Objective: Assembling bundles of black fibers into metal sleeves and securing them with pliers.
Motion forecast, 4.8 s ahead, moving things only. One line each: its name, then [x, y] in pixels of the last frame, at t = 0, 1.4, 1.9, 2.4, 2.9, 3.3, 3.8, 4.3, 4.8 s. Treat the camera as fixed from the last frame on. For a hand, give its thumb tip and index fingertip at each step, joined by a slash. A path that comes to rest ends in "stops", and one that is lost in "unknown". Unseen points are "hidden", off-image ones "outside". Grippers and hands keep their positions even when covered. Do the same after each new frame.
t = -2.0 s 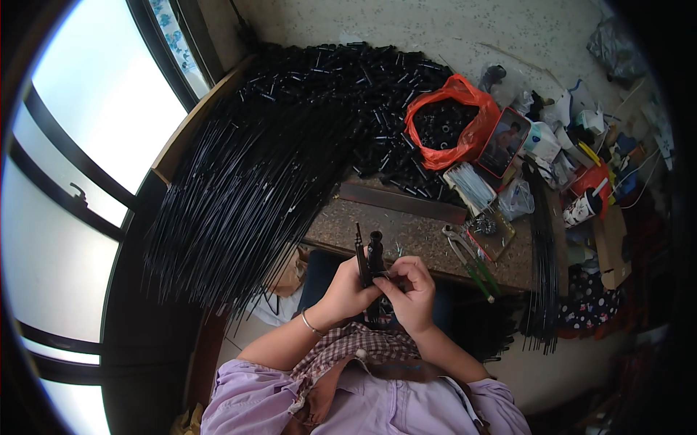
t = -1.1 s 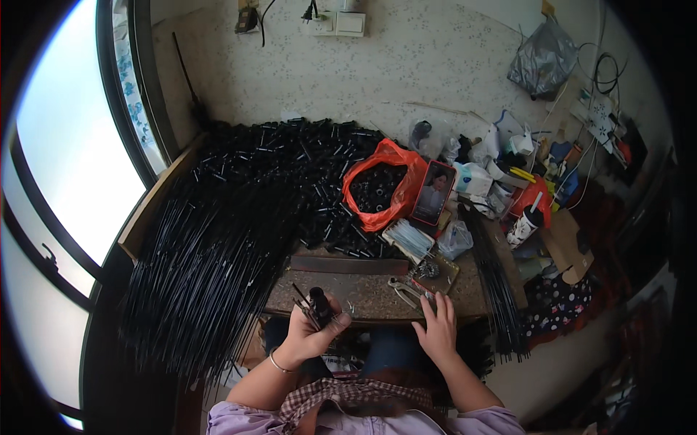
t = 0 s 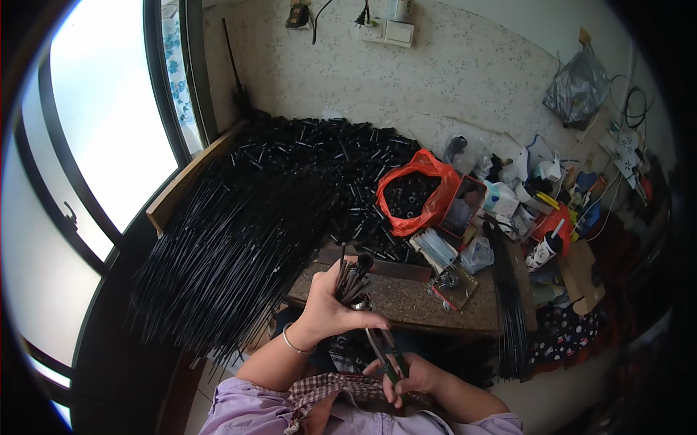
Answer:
black rib bundle with sleeve: [351, 283] [337, 280] [339, 288] [325, 298] [311, 289] [313, 282] [314, 287] [322, 285] [336, 283]
green-handled pliers: [380, 341] [378, 337] [377, 338] [379, 339] [401, 310] [390, 309] [369, 327] [381, 322] [393, 315]
left hand: [385, 329]/[371, 270] [375, 324]/[359, 287] [375, 317]/[357, 294] [371, 317]/[357, 288] [342, 317]/[331, 299] [333, 308]/[333, 290] [342, 297]/[341, 276] [368, 312]/[348, 285] [376, 326]/[359, 283]
right hand: [403, 374]/[386, 376] [385, 377]/[367, 360] [373, 370]/[370, 365] [373, 366]/[378, 352] [416, 352]/[418, 335] [437, 335]/[433, 322] [384, 348]/[387, 322] [404, 329]/[410, 305] [414, 321]/[424, 297]

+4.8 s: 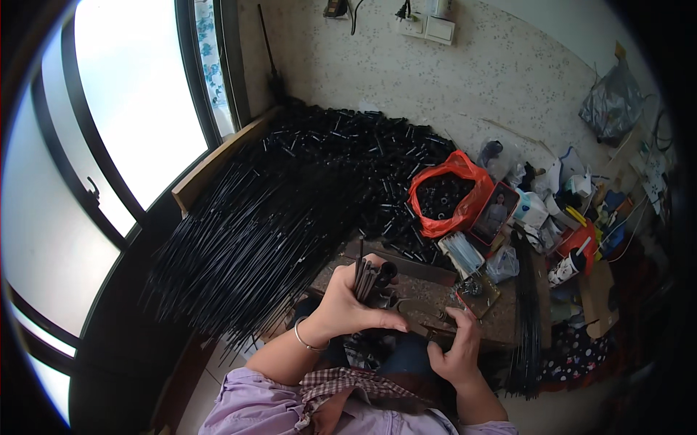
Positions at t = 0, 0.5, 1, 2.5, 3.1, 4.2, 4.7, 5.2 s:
black rib bundle with sleeve: [371, 283] [374, 281] [360, 279] [417, 315] [356, 271] [372, 292] [369, 298] [378, 294]
green-handled pliers: [420, 320] [407, 342] [423, 316] [495, 301] [431, 322] [419, 337] [417, 342] [414, 341]
left hand: [405, 331]/[394, 284] [408, 320]/[391, 297] [406, 304]/[392, 273] [443, 345]/[440, 293] [390, 307]/[385, 246] [412, 319]/[402, 295] [414, 327]/[392, 305] [416, 315]/[405, 297]
right hand: [439, 328]/[455, 306] [412, 371]/[393, 343] [412, 338]/[414, 338] [432, 327]/[444, 318] [427, 356]/[418, 353] [414, 359]/[416, 332] [411, 360]/[416, 332] [409, 363]/[409, 348]

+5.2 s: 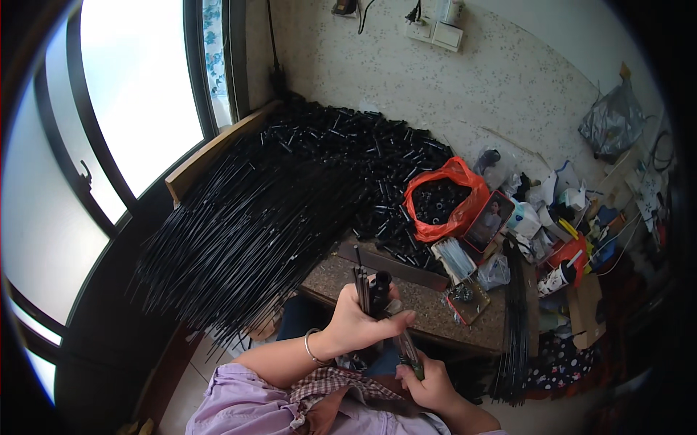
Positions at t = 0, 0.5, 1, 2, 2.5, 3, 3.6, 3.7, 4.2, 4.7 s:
black rib bundle with sleeve: [374, 296] [327, 291] [417, 326] [412, 328] [433, 304] [430, 312] [398, 339] [403, 341] [431, 318] [424, 324]
green-handled pliers: [405, 344] [442, 315] [460, 309] stops
black plastic ring cap: hidden hidden hidden hidden hidden [434, 246] [410, 320] [413, 327] [439, 308] [426, 317]
left hand: [411, 317]/[400, 299] [361, 309]/[343, 300] [304, 276]/[317, 288] [424, 336]/[403, 329] [422, 219]/[420, 215] [431, 243]/[436, 243] [404, 314]/[413, 308] [406, 325]/[413, 320] [425, 320]/[424, 313] [429, 330]/[422, 314]
right hand: [400, 365]/[400, 350] [438, 331]/[453, 324] [543, 353]/[541, 308] [437, 318]/[430, 313] [463, 277]/[462, 271] [463, 286]/[459, 282] [420, 328]/[425, 314] [421, 333]/[425, 318] [440, 318]/[439, 301] [431, 327]/[431, 314]

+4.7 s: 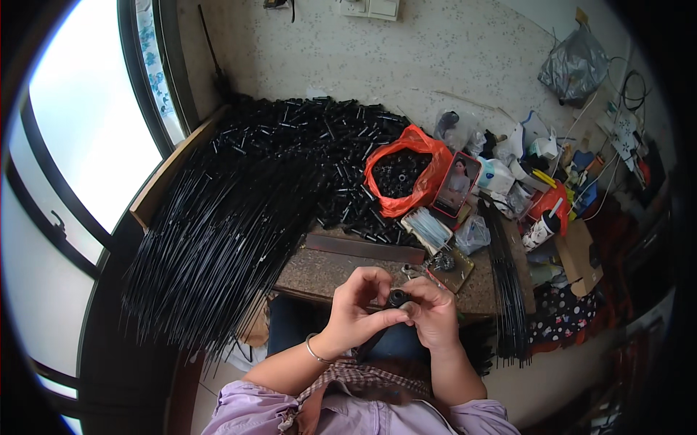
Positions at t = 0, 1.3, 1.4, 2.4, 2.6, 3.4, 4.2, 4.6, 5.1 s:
black rib bundle with sleeve: [396, 304] [341, 301] [348, 303] [315, 294] [334, 289] [342, 288] [345, 291] [340, 289] [354, 289]
green-handled pliers: [419, 277] [429, 286] [427, 287] [375, 333] [374, 329] [389, 329] [388, 326] [394, 299] [424, 256]
black plastic ring cap: [397, 297] [341, 296] [347, 299] [335, 284] [332, 281] [341, 279] [343, 281] [339, 280] [354, 283]
left hand: [402, 311]/[391, 295] [368, 302]/[355, 309] [374, 305]/[361, 310] [326, 271]/[356, 252] [356, 277]/[375, 264] [370, 308]/[369, 267] [382, 296]/[371, 272] [382, 291]/[366, 261] [394, 303]/[379, 263]
right hand: [405, 307]/[403, 293] [429, 317]/[431, 296] [436, 319]/[437, 297] [422, 350]/[396, 359] [376, 373]/[370, 362] [404, 360]/[392, 362] [398, 356]/[379, 334] [382, 334]/[381, 335] [438, 269]/[440, 263]

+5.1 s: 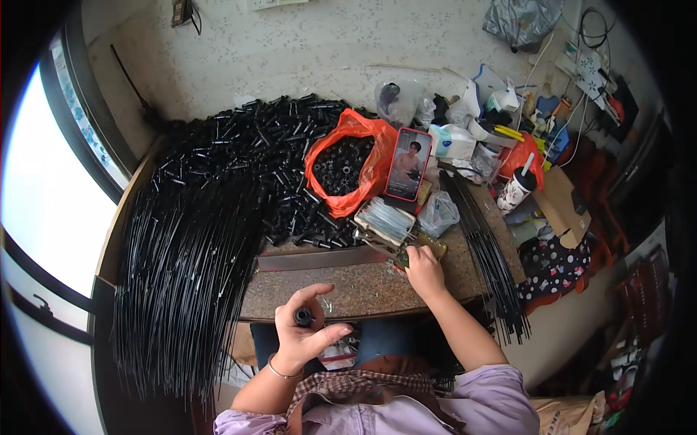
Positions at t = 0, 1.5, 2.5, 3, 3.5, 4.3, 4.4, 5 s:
black rib bundle with sleeve: [305, 322] [332, 354] [300, 333] [282, 343] [260, 340] [503, 216] [488, 234] hidden
green-handled pliers: [390, 250] [401, 285] [361, 347] [348, 351] [378, 287] stops
black plastic ring cap: [303, 315] [331, 348] [296, 325] [278, 336] [257, 334] [471, 149] hidden hidden
left hand: [351, 329]/[327, 286] [369, 368]/[360, 303] [333, 332]/[321, 316] [318, 340]/[306, 317] [280, 332]/[290, 305] [248, 313]/[245, 294] [222, 302]/[217, 287] [154, 285]/[151, 281]
right hand: [408, 260]/[409, 253] [348, 349]/[362, 318] [383, 364]/[375, 340] [360, 377]/[349, 346] [385, 302]/[400, 289] [521, 265]/[529, 253] [507, 270]/[514, 258] [413, 287]/[416, 274]

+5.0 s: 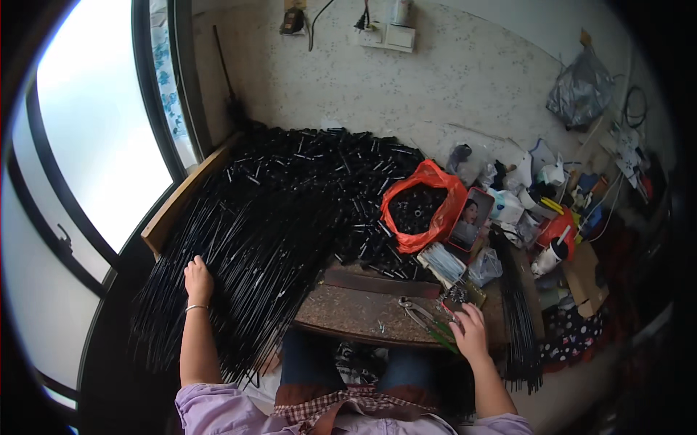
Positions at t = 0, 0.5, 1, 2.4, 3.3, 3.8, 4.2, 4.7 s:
bunch of loose black ribs: hidden hidden [210, 258] [366, 203] [402, 248] [440, 240] [436, 230] [409, 241]
few thin black ribs: hidden hidden hidden hidden [311, 218] [254, 230] [280, 177] [226, 239]
left hand: [201, 268]/[200, 264] [204, 270]/[194, 270] [212, 276]/[202, 273] [394, 240]/[382, 235] [338, 252]/[358, 263] [268, 251]/[287, 252] [285, 193]/[291, 198] [227, 251]/[215, 260]
right hand: [453, 325]/[458, 314] [421, 333]/[415, 323] [421, 332]/[416, 323] [412, 333]/[418, 309] [407, 320]/[398, 324] [431, 298]/[423, 294] [434, 296]/[421, 293] [415, 311]/[406, 311]

